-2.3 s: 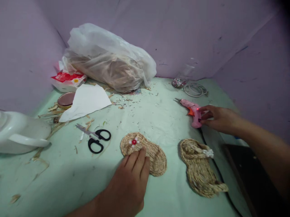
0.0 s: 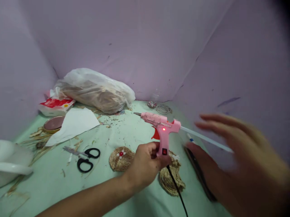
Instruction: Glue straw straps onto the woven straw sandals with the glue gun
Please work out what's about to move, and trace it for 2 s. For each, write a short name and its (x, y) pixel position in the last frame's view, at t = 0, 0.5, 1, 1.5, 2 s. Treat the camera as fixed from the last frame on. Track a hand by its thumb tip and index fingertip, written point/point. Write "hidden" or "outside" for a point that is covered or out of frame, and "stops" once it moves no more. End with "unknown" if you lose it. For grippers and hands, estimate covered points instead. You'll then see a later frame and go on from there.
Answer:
pink hot glue gun: (162, 127) (182, 154) (167, 156) (180, 169) (143, 158)
woven straw sandal with red bead: (128, 160) (128, 160) (126, 171) (127, 163) (121, 171)
left hand: (175, 157)/(170, 156) (134, 144)/(135, 148) (128, 160)/(127, 162) (126, 157)/(130, 154) (122, 164)/(125, 158)
right hand: (184, 150)/(186, 134) (167, 164)/(160, 164) (156, 168)/(151, 169) (159, 180)/(158, 177) (131, 170)/(127, 167)

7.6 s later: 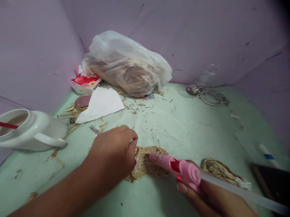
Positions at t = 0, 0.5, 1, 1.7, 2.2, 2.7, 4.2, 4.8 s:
pink hot glue gun: hidden hidden hidden hidden (189, 191) (193, 191) hidden (207, 117)
woven straw sandal with red bead: (144, 162) (143, 169) (147, 173) (147, 175) (147, 173) (147, 174) (150, 171) (148, 170)
left hand: (134, 149)/(135, 156) (139, 155)/(137, 156) (144, 159)/(143, 160) (144, 160)/(144, 161) (145, 159)/(144, 160) (145, 159)/(144, 160) (144, 147)/(142, 151) (145, 196)/(146, 157)

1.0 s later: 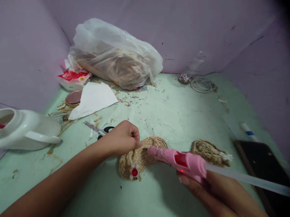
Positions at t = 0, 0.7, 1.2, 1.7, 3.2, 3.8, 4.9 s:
pink hot glue gun: hidden hidden (178, 166) (182, 165) hidden (196, 103) (196, 103)
left hand: (139, 146)/(137, 147) (138, 146)/(139, 147) (139, 146)/(139, 147) (139, 145)/(139, 146) (137, 134)/(136, 139) (141, 177)/(141, 144) (148, 164)/(143, 151)

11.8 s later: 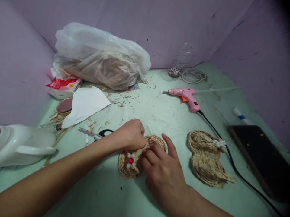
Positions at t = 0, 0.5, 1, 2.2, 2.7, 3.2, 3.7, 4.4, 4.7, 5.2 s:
woven straw sandal with red bead: (139, 154) (139, 154) (139, 154) (139, 154) (140, 158) (141, 159) (134, 160) (133, 154) (131, 156) (128, 148)
left hand: (137, 144)/(140, 145) (136, 144)/(140, 146) (137, 144)/(140, 145) (136, 144)/(141, 145) (127, 127)/(128, 122) (120, 188)/(120, 180) (101, 139)/(104, 133) (126, 161)/(124, 175) (126, 162)/(124, 170) (127, 161)/(126, 162)
right hand: (148, 158)/(140, 165) (148, 159)/(140, 164) (149, 159)/(140, 164) (147, 159)/(139, 163) (160, 174)/(143, 167) (159, 165)/(154, 162) (154, 179)/(148, 167) (144, 157)/(145, 154) (142, 167)/(143, 161) (135, 144)/(139, 139)

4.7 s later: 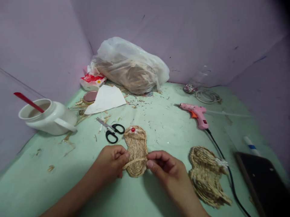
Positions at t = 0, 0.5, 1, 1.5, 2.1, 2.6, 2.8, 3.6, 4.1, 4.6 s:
woven straw sandal with red bead: (136, 151) (137, 141) (154, 161) (163, 156) (162, 156) (163, 157) (163, 155) (170, 163) (167, 159) (169, 156)
left hand: (132, 154)/(128, 161) (137, 150)/(133, 153) (146, 165)/(142, 168) (146, 164)/(143, 175) (155, 153)/(151, 163) (160, 154)/(153, 164) (162, 156)/(153, 164) (155, 163)/(174, 146) (159, 167)/(165, 155) (161, 165)/(163, 156)
right hand: (146, 160)/(147, 157) (146, 138)/(150, 135) (170, 176)/(171, 173) (182, 173)/(180, 160) (175, 156)/(169, 157) (174, 156)/(172, 164) (174, 155)/(173, 164) (179, 152)/(170, 150) (166, 172)/(163, 168) (166, 169)/(165, 161)

